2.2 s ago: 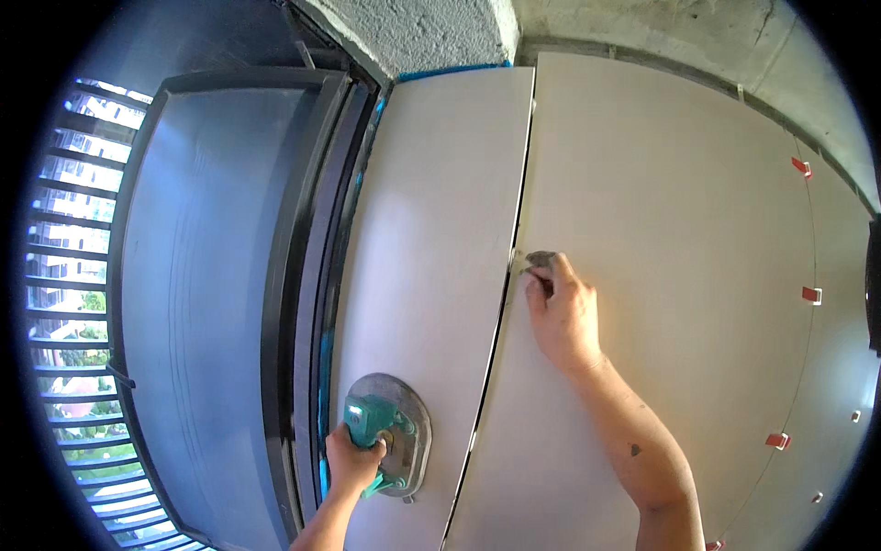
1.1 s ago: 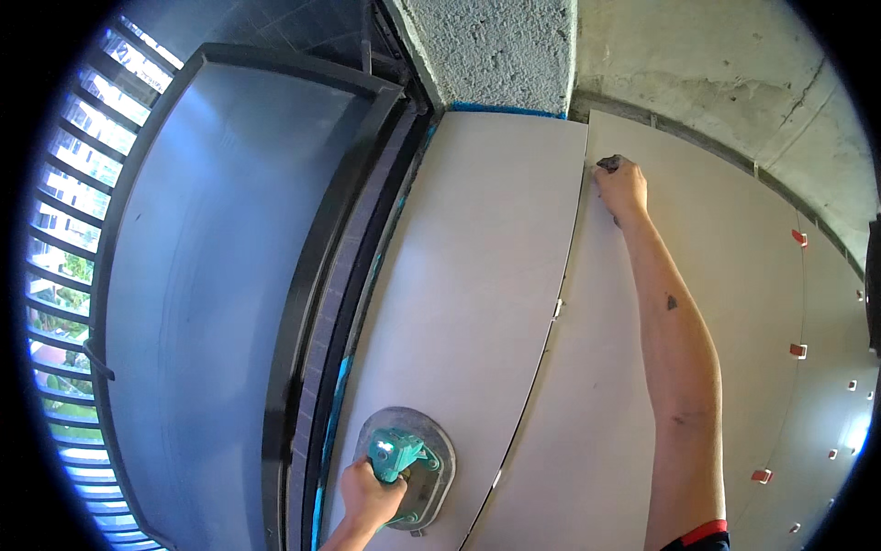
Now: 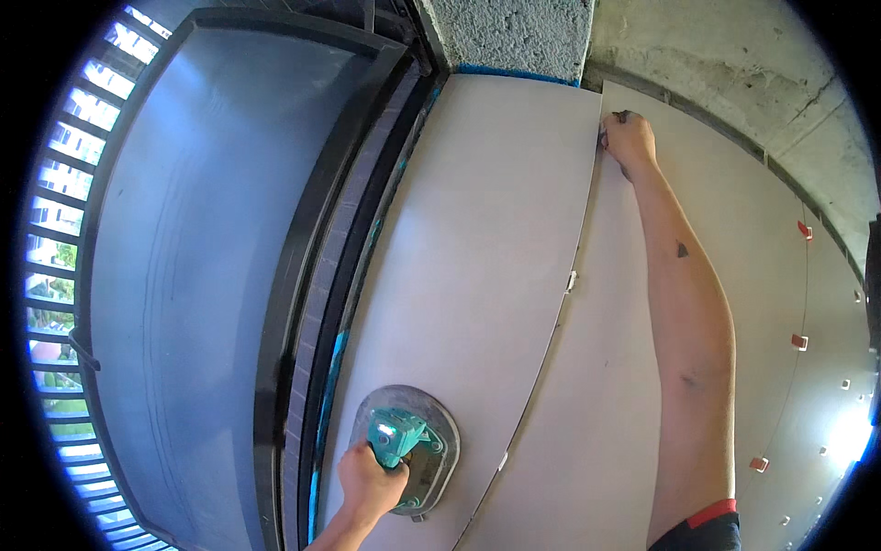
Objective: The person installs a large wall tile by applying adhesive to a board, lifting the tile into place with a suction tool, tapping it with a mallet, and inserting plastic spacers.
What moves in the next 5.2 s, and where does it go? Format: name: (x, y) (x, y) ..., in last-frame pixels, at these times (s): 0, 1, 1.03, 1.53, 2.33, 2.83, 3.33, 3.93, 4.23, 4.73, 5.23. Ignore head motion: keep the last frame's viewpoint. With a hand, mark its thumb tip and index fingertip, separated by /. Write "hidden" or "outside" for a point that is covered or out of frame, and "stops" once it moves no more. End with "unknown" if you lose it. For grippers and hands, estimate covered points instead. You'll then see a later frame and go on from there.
left hand: (399, 463)/(382, 453) (393, 459)/(377, 447) (392, 459)/(375, 447) (387, 465)/(374, 451) (404, 443)/(394, 446) (407, 430)/(399, 432) (408, 437)/(400, 431) (405, 438)/(392, 431) (400, 438)/(385, 429) (402, 444)/(393, 445) (409, 449)/(400, 445)
right hand: (608, 116)/(611, 129) (456, 208)/(476, 251) (455, 217)/(474, 258) (446, 332)/(472, 346) outside unknown

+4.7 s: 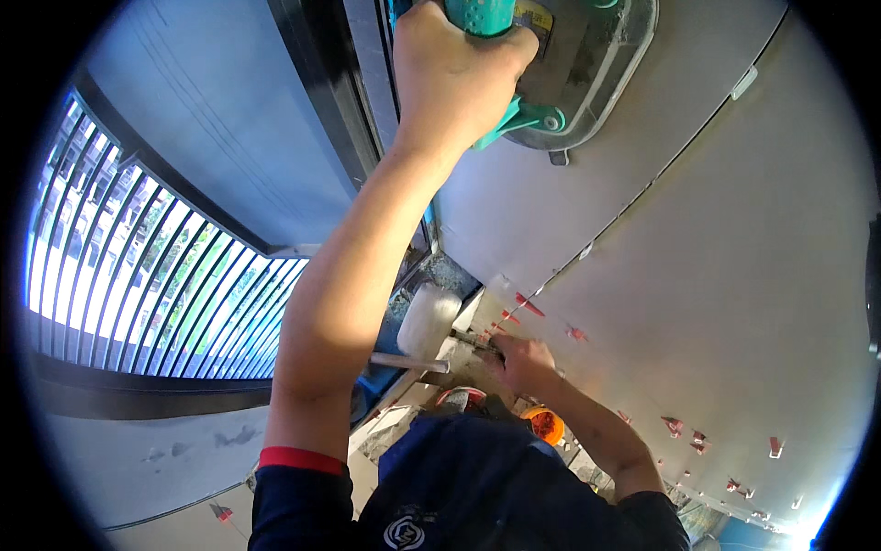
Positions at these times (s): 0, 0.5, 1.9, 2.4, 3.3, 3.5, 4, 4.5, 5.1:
white rubber mallet: (434, 324) (464, 282) (406, 321) (422, 306) (422, 306) (422, 306) (422, 306) (405, 323) (392, 318)
left hand: (523, 26)/(507, 32) (533, 30)/(518, 27) (535, 8)/(513, 3) (525, 43)/(510, 57) (511, 33)/(495, 43) (508, 31)/(483, 36) (491, 33)/(463, 41) (510, 53)/(471, 43) (515, 64)/(493, 43)
right hand: (484, 357)/(500, 348) (500, 336)/(514, 338) (430, 338)/(441, 336) (511, 271)/(503, 271) (500, 278)/(488, 283) (499, 277)/(487, 282) (500, 276)/(484, 282) (457, 358)/(465, 344) (455, 371)/(467, 365)

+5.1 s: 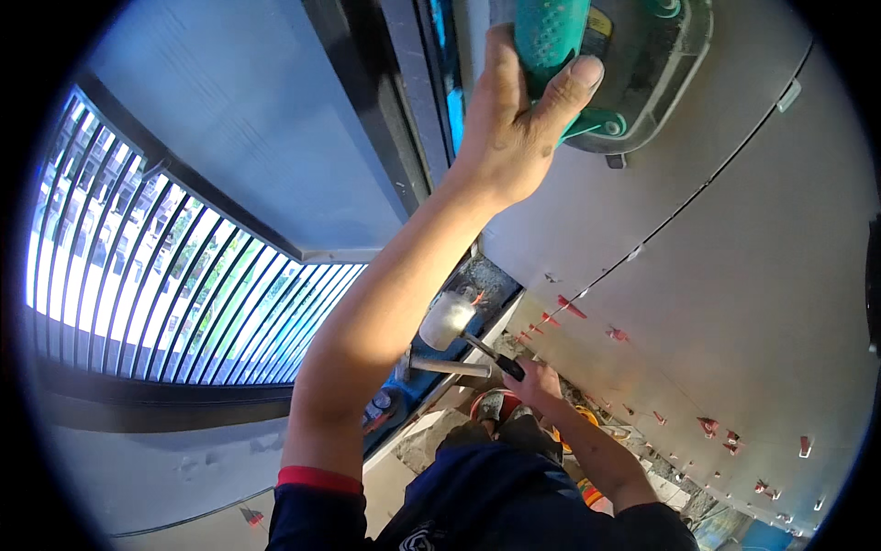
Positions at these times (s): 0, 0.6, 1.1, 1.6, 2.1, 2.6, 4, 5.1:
white rubber mallet: (452, 324) (518, 282) (556, 271) outside hidden hidden hidden hidden
left hand: (594, 72)/(561, 46) (538, 25)/(554, 37) (545, 36)/(559, 43) (576, 74)/(570, 61) (587, 56)/(590, 54) (586, 49)/(581, 35) (585, 49)/(575, 38) (565, 22)/(572, 13)
right hand: (501, 375)/(512, 368) (509, 337)/(521, 353) (532, 329)/(535, 354) (583, 407)/(582, 381) unknown

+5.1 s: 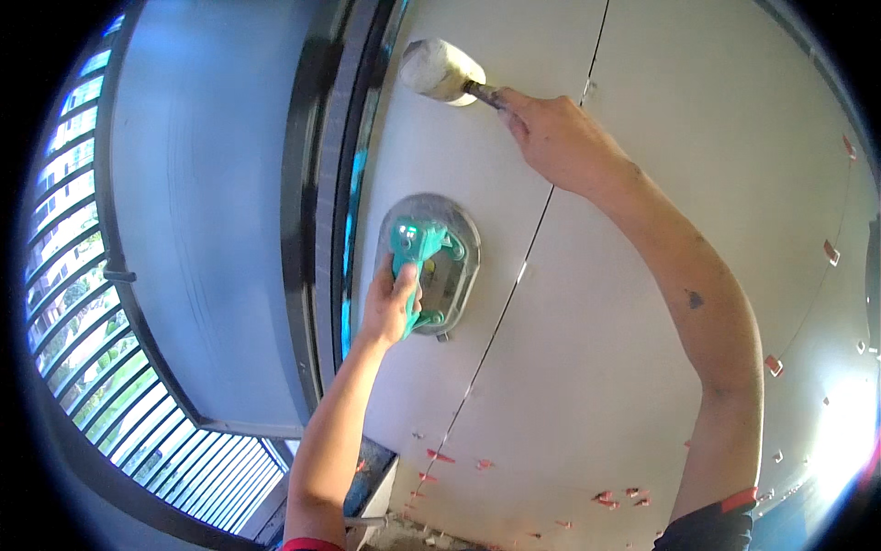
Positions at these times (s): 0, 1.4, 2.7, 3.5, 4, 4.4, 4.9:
white rubber mallet: (447, 74) (543, 504) (504, 550) (364, 390) (359, 396) (344, 406) (364, 386)
left hand: (412, 265)/(416, 254) (467, 366)/(445, 375) (409, 434)/(391, 418) (419, 434)/(390, 413) (416, 428)/(393, 410) (416, 439)/(390, 412) (418, 443)/(396, 415)
right hand: (512, 116)/(504, 105) (546, 538)/(546, 525) outside (416, 417)/(413, 412) (402, 419)/(400, 414) (397, 416)/(391, 408) (409, 403)/(410, 395)

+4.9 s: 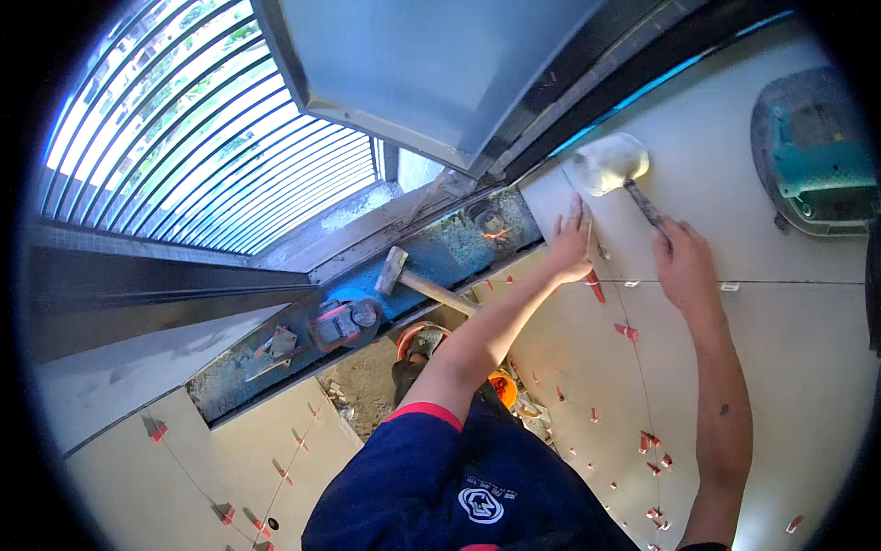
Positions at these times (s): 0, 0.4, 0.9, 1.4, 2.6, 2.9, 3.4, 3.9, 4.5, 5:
white rubber mallet: (613, 168) (602, 165) (524, 265) (590, 238) (611, 221) (610, 206) (598, 225) (619, 250) (479, 254) (491, 261)
left hand: (588, 257)/(587, 209) (570, 257)/(584, 210) (521, 338)/(531, 322) (663, 200)/(648, 175) (678, 214)/(659, 190) (673, 203)/(660, 186) (671, 211)/(653, 189) (668, 230)/(654, 209) (442, 308)/(439, 313) (448, 326)/(437, 322)
right hand: (659, 237)/(661, 227) (651, 243)/(644, 219) (542, 314)/(545, 301) (560, 286)/(566, 296) (564, 267)/(567, 275) (563, 245)/(567, 257) (565, 269)/(569, 278) (580, 298)/(580, 304) (471, 291)/(477, 292) (495, 300)/(497, 297)

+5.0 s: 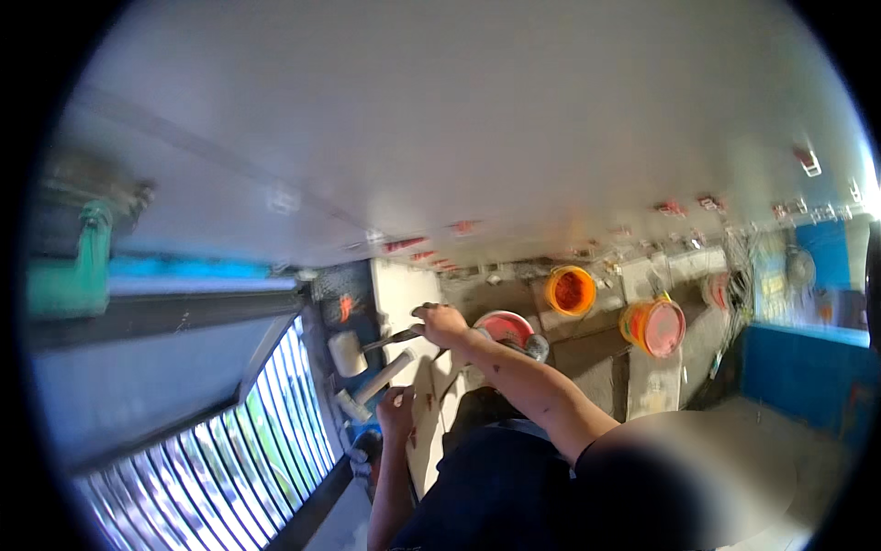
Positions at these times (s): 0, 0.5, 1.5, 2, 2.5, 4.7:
trowel with yellow-green handle: hidden hidden (663, 280) (663, 280) (663, 280) (721, 291)
left hand: (412, 390)/(410, 392) (459, 349)/(456, 358) (512, 330)/(511, 336) (592, 303)/(587, 303) (737, 223)/(743, 219) unknown
right hand: (418, 327)/(422, 318) (614, 431)/(616, 436) (649, 400)/(648, 403) (647, 443)/(650, 440) (698, 397)/(696, 399) (709, 293)/(711, 301)

